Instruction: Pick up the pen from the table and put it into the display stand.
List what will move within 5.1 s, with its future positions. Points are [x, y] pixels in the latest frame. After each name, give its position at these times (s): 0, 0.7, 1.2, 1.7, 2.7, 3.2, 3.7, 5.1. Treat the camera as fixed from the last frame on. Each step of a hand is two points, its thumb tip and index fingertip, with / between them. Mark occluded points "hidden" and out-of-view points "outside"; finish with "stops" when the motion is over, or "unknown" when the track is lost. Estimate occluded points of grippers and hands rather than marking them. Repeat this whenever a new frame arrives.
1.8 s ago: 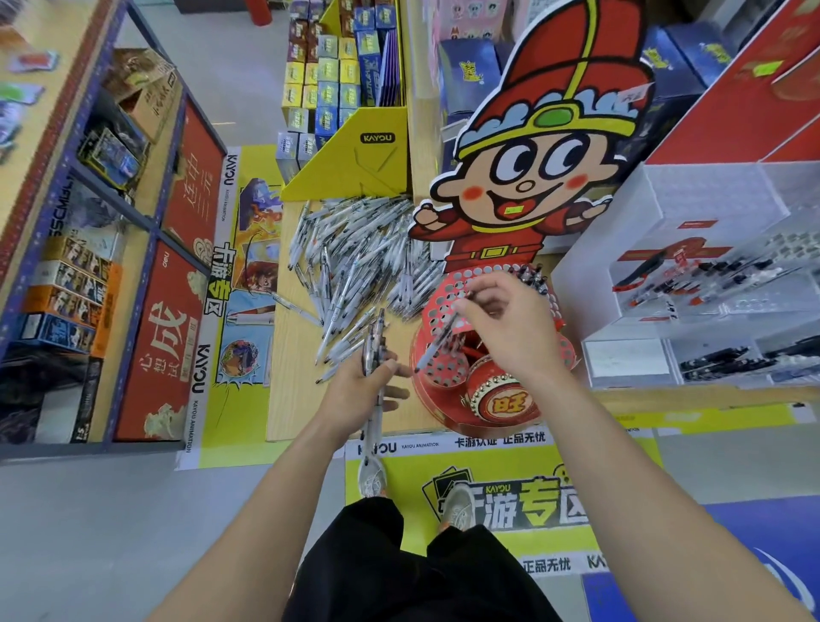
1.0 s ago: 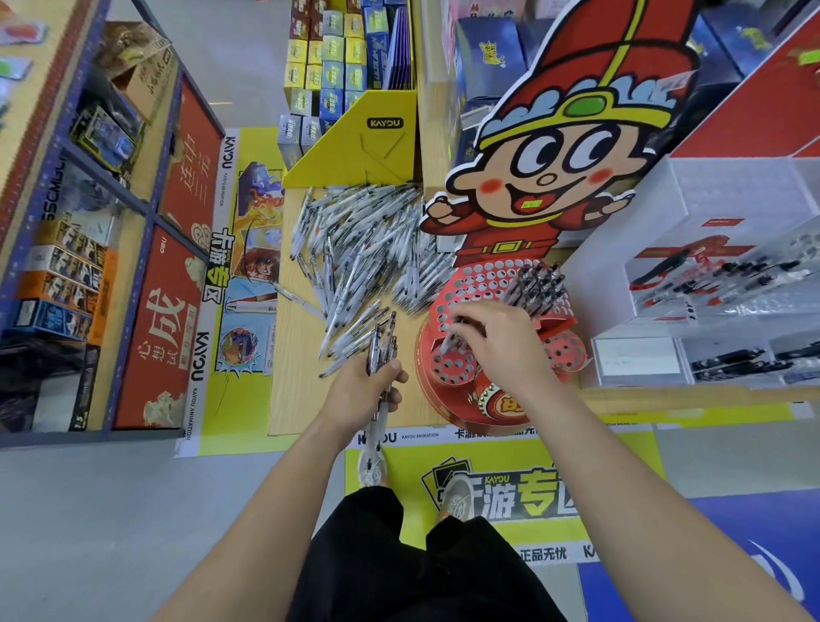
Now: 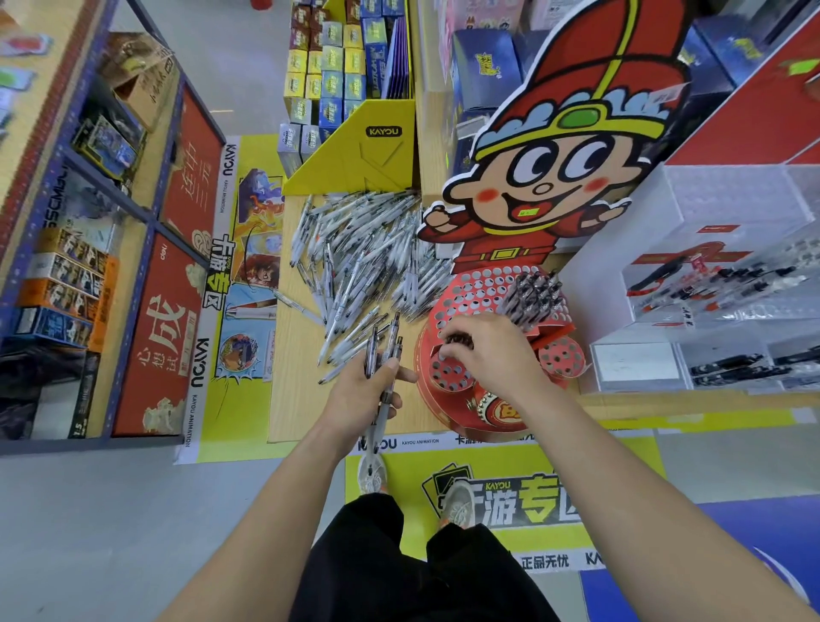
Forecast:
small bunch of gel pens: [381, 378] [392, 380] [369, 386] [373, 380] [370, 368] [384, 386] [397, 396] [383, 384]
clear gel pen: hidden [448, 321] [450, 354] [450, 354] [440, 354] hidden hidden hidden
clear gel pen: hidden hidden hidden hidden hidden [408, 370] [470, 383] [453, 360]
left hand: [393, 358]/[397, 360] [415, 379]/[417, 382] [383, 368]/[389, 370] [387, 362]/[393, 358] [382, 346]/[389, 346] [399, 370]/[409, 370] [412, 380]/[427, 377] [385, 378]/[401, 379]
right hand: [442, 343]/[442, 337] [460, 289]/[465, 292] [448, 340]/[463, 343] [450, 344]/[464, 347] [431, 357]/[447, 358] [433, 367]/[444, 364] [482, 354]/[489, 352] [456, 353]/[454, 353]

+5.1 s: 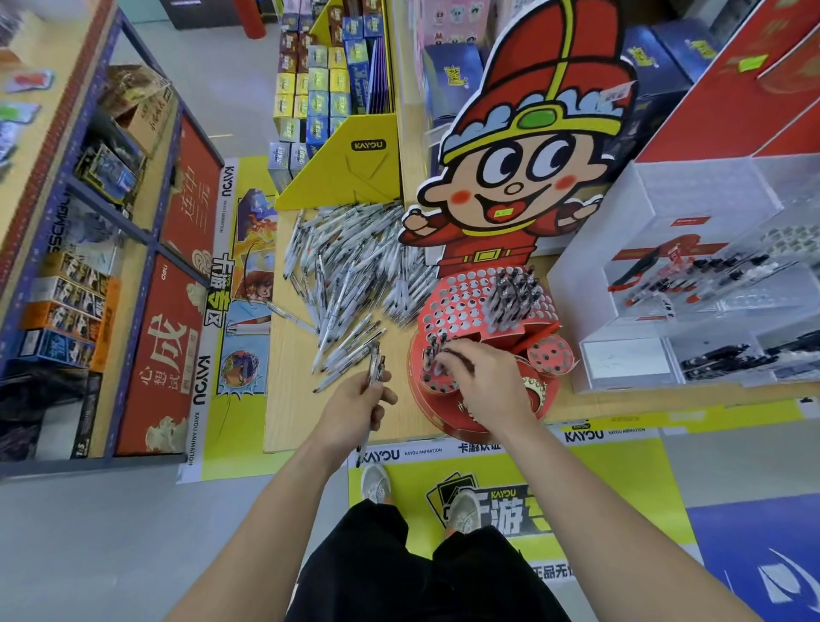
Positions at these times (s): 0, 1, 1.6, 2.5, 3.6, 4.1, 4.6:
clear gel pen: hidden hidden [471, 359] [457, 361] [446, 353] hidden hidden
clear gel pen: hidden hidden [401, 374] [393, 370] [412, 364] [468, 366] [480, 350]
left hand: [374, 381]/[391, 382] [384, 378]/[391, 384] [398, 385]/[404, 385] [388, 379]/[400, 384] [408, 374]/[417, 374] [460, 381]/[469, 376] [440, 386]/[420, 355]
right hand: [441, 353]/[441, 354] [432, 362]/[436, 342] [481, 335]/[477, 327] [462, 355]/[460, 350] [442, 355]/[448, 339] [475, 352]/[468, 340] [491, 338]/[486, 330]

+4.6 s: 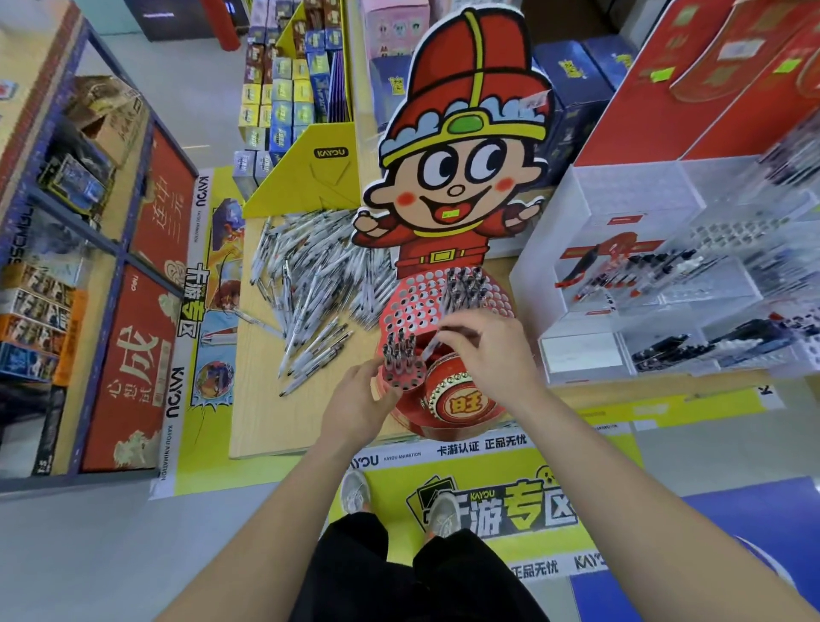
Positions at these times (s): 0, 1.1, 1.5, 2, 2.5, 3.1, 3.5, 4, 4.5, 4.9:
left hand: [400, 384]/[381, 354] [386, 382]/[365, 356] [268, 352]/[250, 329] [257, 358]/[253, 321] [264, 314]/[266, 292] [286, 301]/[280, 274] [280, 322]/[274, 289] [294, 321]/[297, 293] [304, 334]/[297, 294] [301, 314]/[298, 291]
right hand: [442, 334]/[437, 325] [414, 345]/[418, 323] [302, 319]/[310, 293] [272, 372]/[321, 342] [286, 340]/[326, 316] [296, 317]/[314, 295] [308, 334]/[334, 310] [300, 334]/[335, 316] [296, 351]/[337, 330] [302, 352]/[333, 327]

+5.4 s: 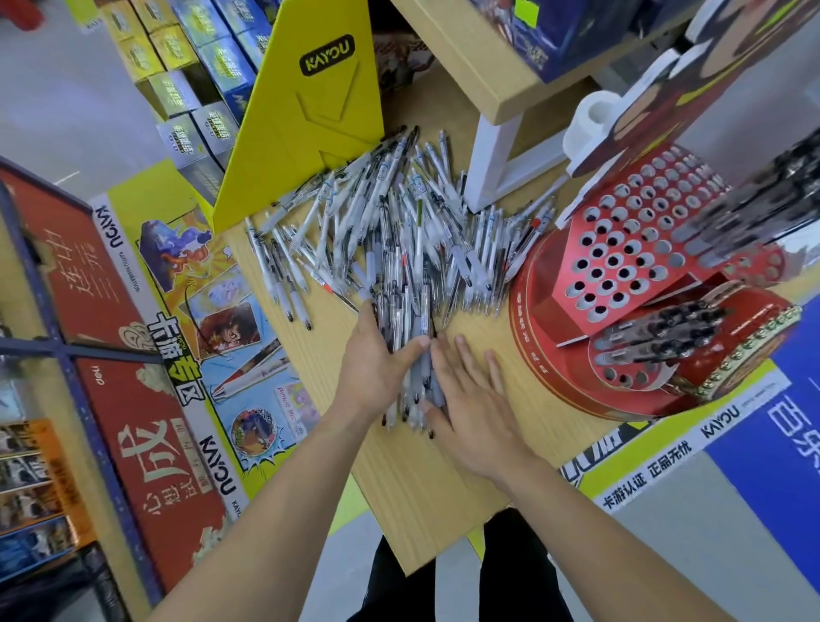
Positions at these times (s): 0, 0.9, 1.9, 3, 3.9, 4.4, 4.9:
large bunch of gel pens: [402, 353] [345, 374] [356, 406] outside outside outside outside
clear gel pen with red tip: hidden [397, 263] [399, 303] outside outside outside outside
left hand: [429, 334]/[381, 300] [365, 361]/[350, 343] [382, 401]/[371, 385] outside outside outside outside
right hand: [423, 397]/[437, 336] [398, 367]/[395, 316] [399, 277]/[404, 262] outside outside outside outside

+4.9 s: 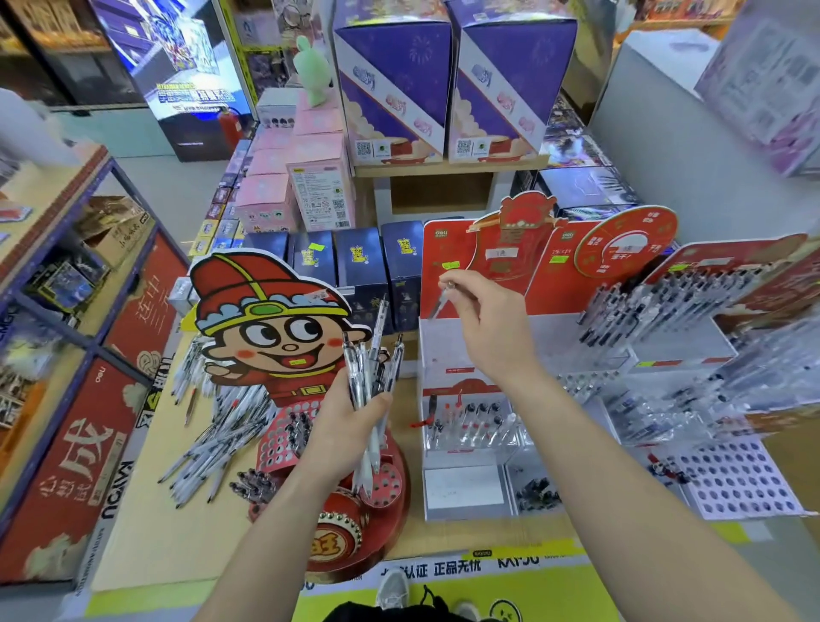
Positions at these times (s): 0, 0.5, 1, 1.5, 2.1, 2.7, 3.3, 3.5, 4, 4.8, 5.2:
large bunch of gel pens: [368, 400] [368, 409] [365, 408] [391, 417] [335, 472] [232, 479] [225, 468] [226, 469] [225, 471] [238, 468] [265, 471]
clear gel pen: hidden hidden hidden [413, 346] [405, 359] [345, 405] [330, 408] [322, 407] [321, 415] hidden hidden
clear gel pen: hidden hidden hidden hidden hidden hidden hidden hidden hidden [270, 424] [297, 426]
left hand: [386, 390]/[381, 381] [387, 397]/[386, 386] [385, 399]/[383, 383] [418, 402]/[416, 370] [364, 451]/[356, 432] [257, 461]/[251, 444] [248, 450]/[244, 438] [249, 451]/[245, 434] [248, 454]/[241, 450] [263, 446]/[257, 440] [289, 445]/[286, 436]
right hand: [453, 289]/[443, 277] [437, 290]/[431, 284] [435, 291]/[430, 285] [408, 320]/[421, 302] [411, 311]/[405, 314] [348, 393]/[336, 392] [342, 396]/[326, 392] [333, 393]/[318, 391] [326, 404]/[311, 401] [315, 388]/[309, 368] [300, 393]/[292, 378]

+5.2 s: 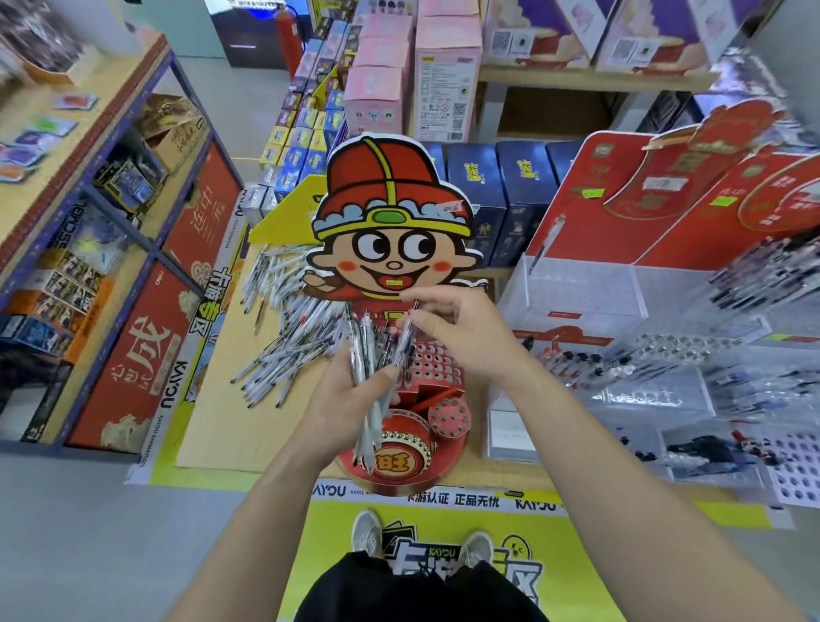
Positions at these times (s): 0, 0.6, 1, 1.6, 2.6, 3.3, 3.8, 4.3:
large bunch of gel pens: [368, 385] [315, 382] [317, 380] [318, 382] [349, 374] [345, 378] [307, 375] [310, 375]
clear gel pen: [402, 346] [397, 312] [402, 329] [396, 336] hidden hidden hidden hidden
clear gel pen: hidden hidden hidden hidden hidden [373, 334] [378, 296] [387, 324]
left hand: [393, 364]/[389, 355] [338, 362]/[329, 359] [341, 362]/[333, 357] [342, 364]/[336, 358] [376, 358]/[371, 345] [376, 366]/[371, 348] [335, 361]/[326, 357] [334, 359]/[329, 346]
right hand: [410, 313]/[400, 297] [409, 279]/[401, 274] [406, 302]/[400, 297] [399, 319]/[393, 317] [366, 320]/[364, 309] [385, 306]/[385, 303] [393, 269]/[399, 272] [379, 309]/[392, 315]

